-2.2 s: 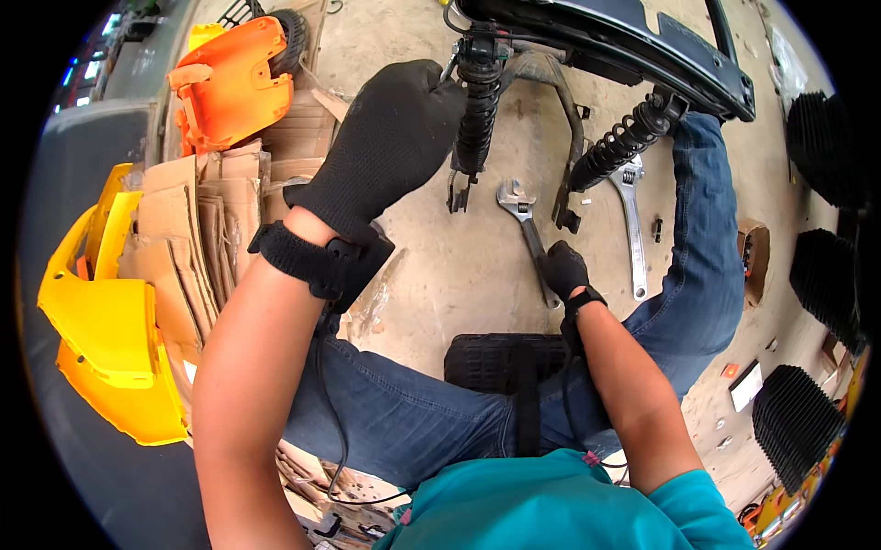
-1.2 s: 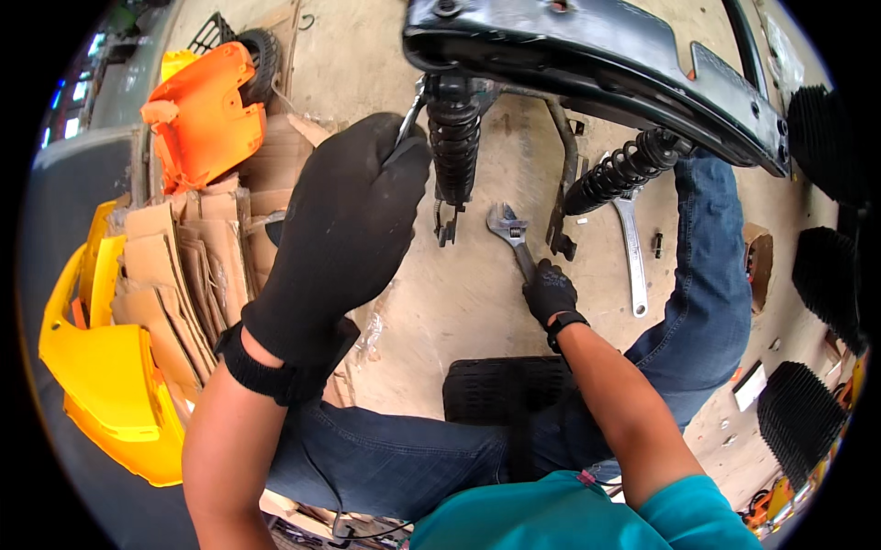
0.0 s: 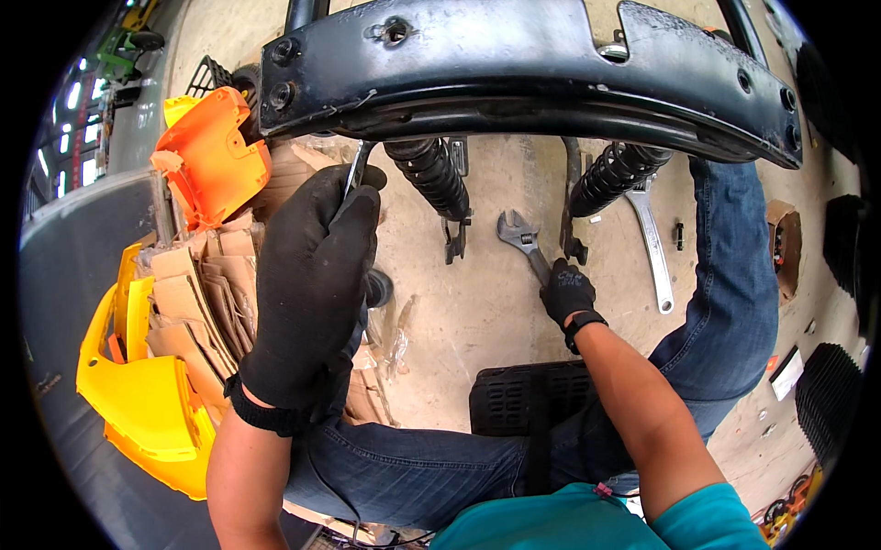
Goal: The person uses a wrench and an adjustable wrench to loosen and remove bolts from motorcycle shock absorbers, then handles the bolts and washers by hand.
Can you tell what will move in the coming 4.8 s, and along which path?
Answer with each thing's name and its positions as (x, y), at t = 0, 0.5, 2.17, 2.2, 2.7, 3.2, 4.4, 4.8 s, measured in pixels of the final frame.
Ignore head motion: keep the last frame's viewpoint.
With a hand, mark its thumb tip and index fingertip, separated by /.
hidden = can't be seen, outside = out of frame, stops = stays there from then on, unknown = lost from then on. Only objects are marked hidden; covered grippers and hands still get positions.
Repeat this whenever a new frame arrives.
left hand: (368, 198)/(378, 191) (370, 199)/(382, 197) (381, 173)/(386, 179) (380, 171)/(388, 178) (375, 178)/(387, 182) (358, 181)/(374, 188) (375, 177)/(374, 220) (390, 171)/(385, 203)

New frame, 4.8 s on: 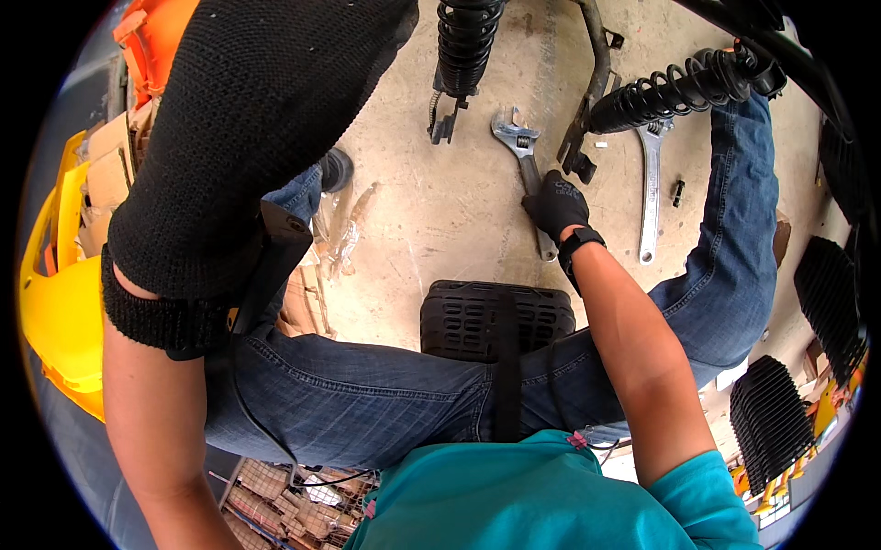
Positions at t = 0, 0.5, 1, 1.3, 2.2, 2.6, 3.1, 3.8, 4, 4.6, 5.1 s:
left hand: outside outside (425, 2)/outside (402, 1)/outside outside outside outside outside outside outside outside

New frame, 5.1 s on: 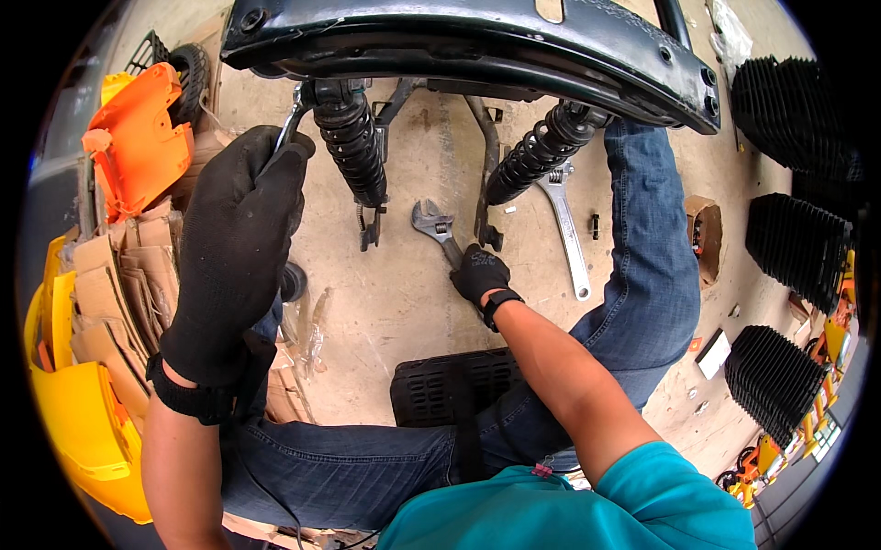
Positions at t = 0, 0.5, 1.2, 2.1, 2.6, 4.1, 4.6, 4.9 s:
left hand: (296, 152)/(310, 163) (298, 154)/(307, 164) (280, 179)/(297, 155) (305, 149)/(301, 184) (307, 154)/(310, 163) (308, 154)/(311, 156) (308, 165)/(297, 186) (320, 157)/(308, 179)

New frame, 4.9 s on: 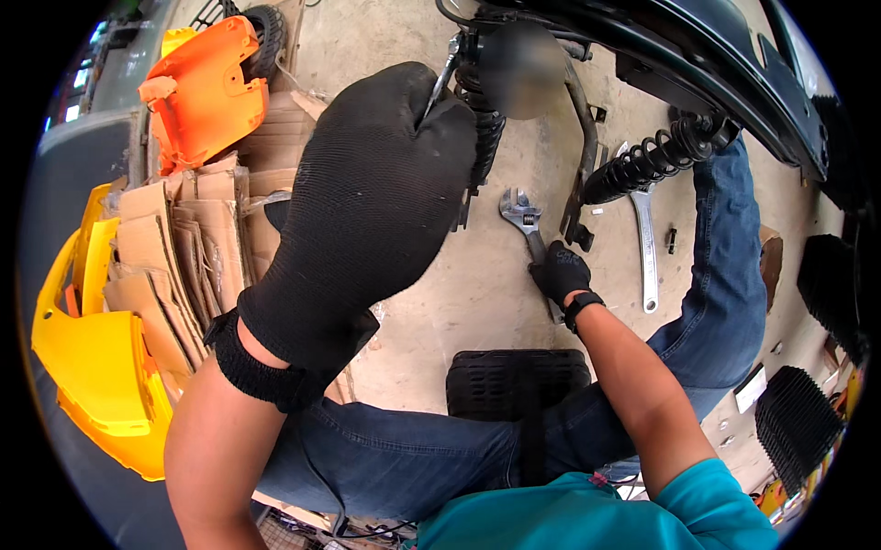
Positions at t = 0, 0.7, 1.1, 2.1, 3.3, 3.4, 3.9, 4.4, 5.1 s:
small silver wrench: (439, 88) (456, 108) (452, 98) (440, 87) stops
left hand: (471, 118)/(445, 141) (451, 149)/(459, 128) (445, 152)/(457, 129) (458, 132)/(448, 134) (442, 149)/(444, 141) (439, 151)/(444, 143) (451, 136)/(451, 125) (455, 129)/(451, 121) (461, 116)/(451, 129)

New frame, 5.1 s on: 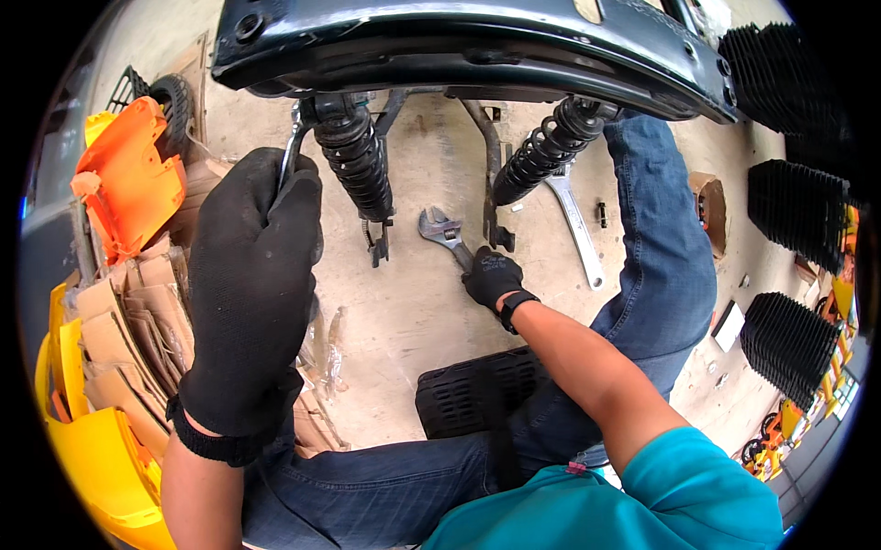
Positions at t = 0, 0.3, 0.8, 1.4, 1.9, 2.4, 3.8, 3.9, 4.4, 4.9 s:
left hand: (317, 180)/(316, 193) (311, 172)/(313, 203) (309, 180)/(309, 210) (292, 211)/(303, 174) (282, 209)/(290, 184) (280, 171)/(291, 172) (290, 174)/(303, 180) (298, 177)/(309, 179) (302, 182)/(317, 184) (307, 182)/(320, 184)

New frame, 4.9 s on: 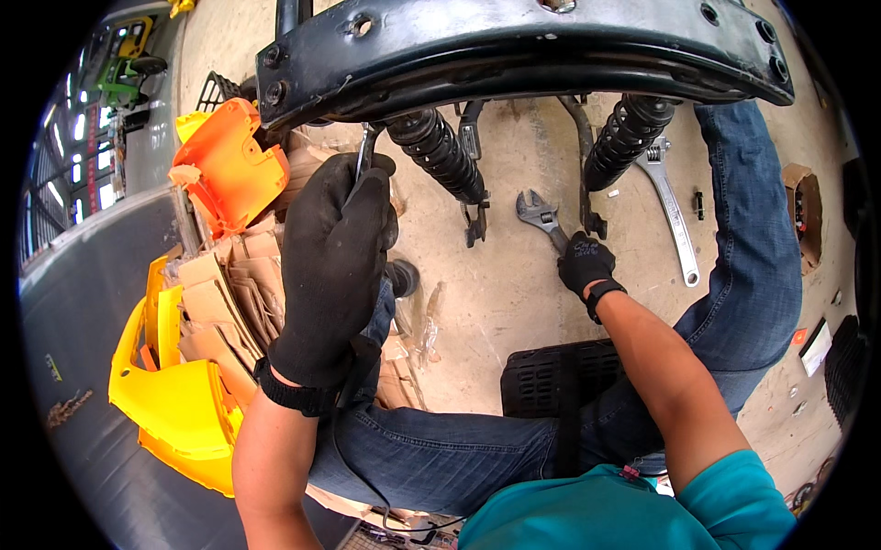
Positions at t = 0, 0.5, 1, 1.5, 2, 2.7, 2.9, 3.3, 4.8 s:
small silver wrench: (365, 154) (364, 155) (364, 154) (367, 153) (376, 150) (381, 142) (385, 138) (387, 133) (368, 161)
left hand: (382, 179)/(397, 178) (377, 169)/(395, 164) (380, 175)/(395, 184) (380, 172)/(400, 175) (405, 187)/(406, 189) (398, 199)/(400, 176) (401, 205)/(403, 185) (405, 211)/(406, 191) (390, 202)/(392, 182)
right hand: (564, 258)/(579, 246) (562, 259)/(579, 247) (566, 258)/(580, 245) (565, 260)/(576, 248) (486, 100)/(473, 115) (505, 118)/(499, 114) (500, 107)/(491, 96) (479, 113)/(474, 100) (493, 143)/(455, 123)

